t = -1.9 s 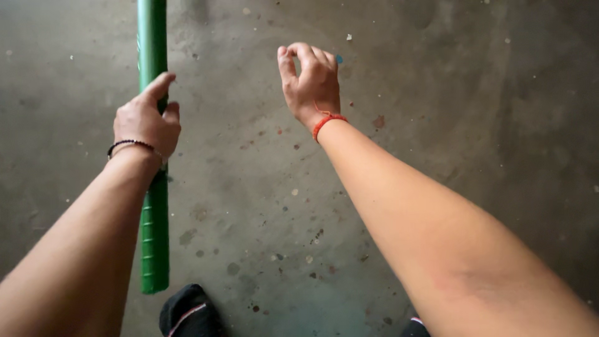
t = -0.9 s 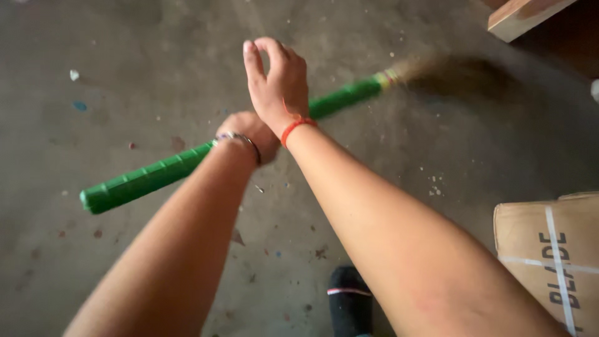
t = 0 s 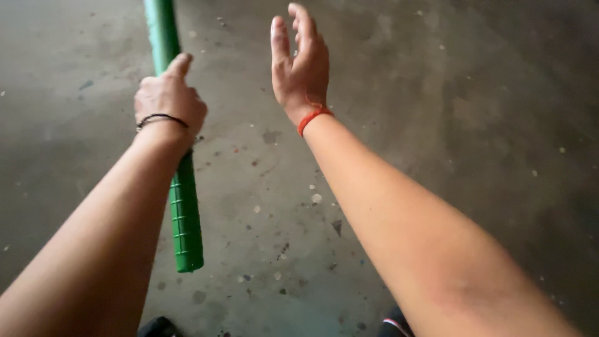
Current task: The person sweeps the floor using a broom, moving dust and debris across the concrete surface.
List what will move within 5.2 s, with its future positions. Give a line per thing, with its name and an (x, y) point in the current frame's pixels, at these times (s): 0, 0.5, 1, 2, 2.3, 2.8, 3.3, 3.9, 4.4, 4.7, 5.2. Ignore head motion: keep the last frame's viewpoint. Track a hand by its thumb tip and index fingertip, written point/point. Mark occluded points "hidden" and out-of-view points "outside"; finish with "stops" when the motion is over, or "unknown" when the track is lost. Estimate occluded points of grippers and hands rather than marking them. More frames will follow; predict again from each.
grass broom with green handle: (162, 26) (480, 158) (367, 35) (412, 89) (428, 208) (307, 31) outside (490, 179) (435, 100) (294, 65) (90, 79)
left hand: (190, 94)/(190, 59) (391, 165)/(424, 171) (319, 97)/(343, 81) (311, 126)/(333, 127) (362, 181)/(356, 154) (248, 97)/(282, 74) (200, 64)/(208, 30) (374, 156)/(392, 161) (345, 131)/(378, 132) (241, 115)/(274, 102) (119, 142)/(115, 103)
right hand: (278, 23)/(291, 8) (427, 27)/(429, 26) (403, 44)/(400, 49) (362, 23)/(364, 22) (406, 40)/(405, 43) (368, 27)/(367, 35) (350, 14)/(347, 22) (388, 17)/(384, 37) (388, 53)/(382, 74) (292, 61)/(308, 57) (211, 67)/(233, 56)

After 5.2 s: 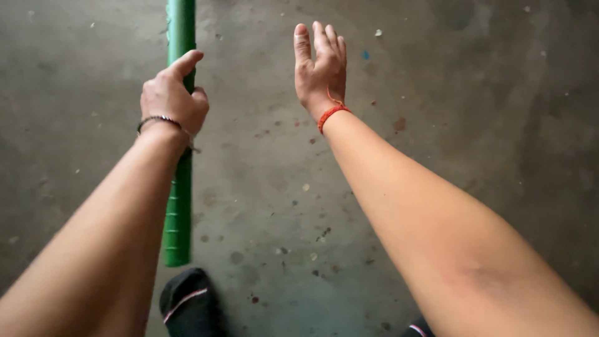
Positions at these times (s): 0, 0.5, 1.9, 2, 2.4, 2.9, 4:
grass broom with green handle: (182, 24) outside outside outside outside (581, 146) outside
left hand: (195, 93)/(198, 53) (357, 55)/(379, 17) (274, 70)/(292, 50) (233, 66)/(244, 41) (233, 35)/outside (461, 142)/(482, 147) (443, 15)/outside
right hand: (298, 32)/(317, 25) (447, 60)/(438, 78) (391, 3)/(376, 50) (372, 6)/(360, 51) outside/(387, 25) outside/(551, 10) (470, 29)/(403, 74)

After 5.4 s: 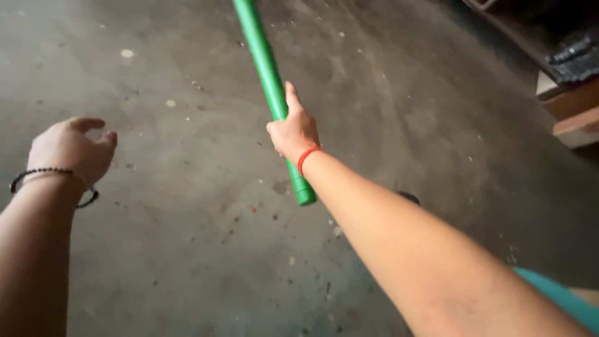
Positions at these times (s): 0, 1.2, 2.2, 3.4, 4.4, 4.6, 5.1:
grass broom with green handle: (256, 37) outside outside outside outside outside outside
left hand: (112, 136)/(100, 125) (208, 61)/(190, 58) (251, 13)/(240, 8) outside outside outside outside
right hand: (279, 130)/(291, 88) (293, 65)/(307, 43) (348, 23)/(351, 18) outside outside outside outside

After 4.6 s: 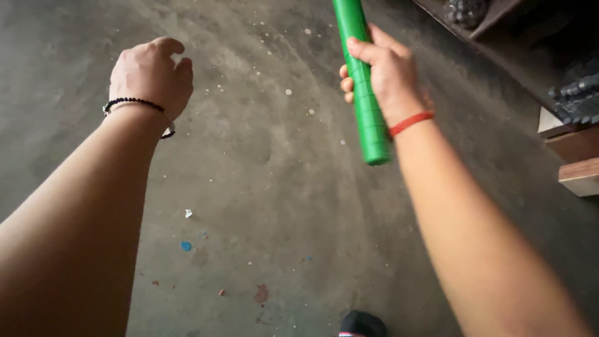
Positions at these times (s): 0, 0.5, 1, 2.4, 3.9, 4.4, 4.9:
grass broom with green handle: (348, 11) (229, 27) (253, 100) (186, 16) (281, 17) outside outside
left hand: (186, 64)/(179, 53) (179, 60)/(173, 51) (171, 77)/(165, 67) (92, 61)/(90, 48) (126, 70)/(118, 55) (160, 52)/(153, 42) (198, 10)/(195, 6)
right hand: (351, 45)/(347, 34) (278, 98)/(274, 84) (216, 190)/(231, 193) (187, 82)/(196, 75) outside/(281, 1) (269, 5)/(272, 10) outside

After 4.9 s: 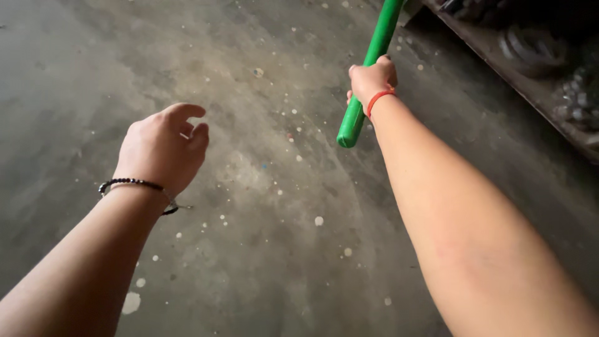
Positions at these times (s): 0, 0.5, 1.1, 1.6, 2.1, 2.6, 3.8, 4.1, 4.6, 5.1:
grass broom with green handle: (387, 19) (294, 23) (348, 127) (70, 99) (75, 169) (69, 144) outside outside outside outside
left hand: (203, 128)/(201, 115) (171, 146)/(170, 130) (25, 216)/(25, 192) outside outside outside outside outside outside outside
right hand: (355, 71)/(368, 66) (328, 102)/(330, 52) (347, 237)/(371, 196) (162, 208)/(171, 129) (102, 305)/(144, 237) (129, 267)/(154, 218) outside outside (73, 185)/(104, 202) outside

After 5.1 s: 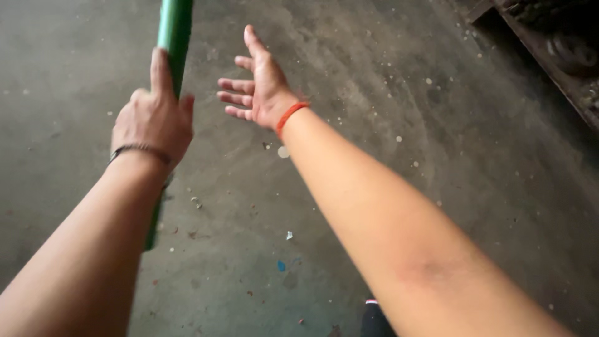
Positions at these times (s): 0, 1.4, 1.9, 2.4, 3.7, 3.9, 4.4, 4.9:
grass broom with green handle: (177, 19) (298, 47) (351, 0) (401, 24) outside outside outside outside
left hand: (189, 96)/(154, 40) (266, 56)/(269, 38) (208, 76)/(205, 65) (240, 57)/(234, 50) outside outside outside outside
right hand: (252, 35)/(237, 62) (267, 106)/(271, 115) (315, 41)/(319, 45) (371, 59)/(359, 66) (340, 19)/(337, 27) (343, 19)/(337, 32) outside (354, 2)/(360, 6)

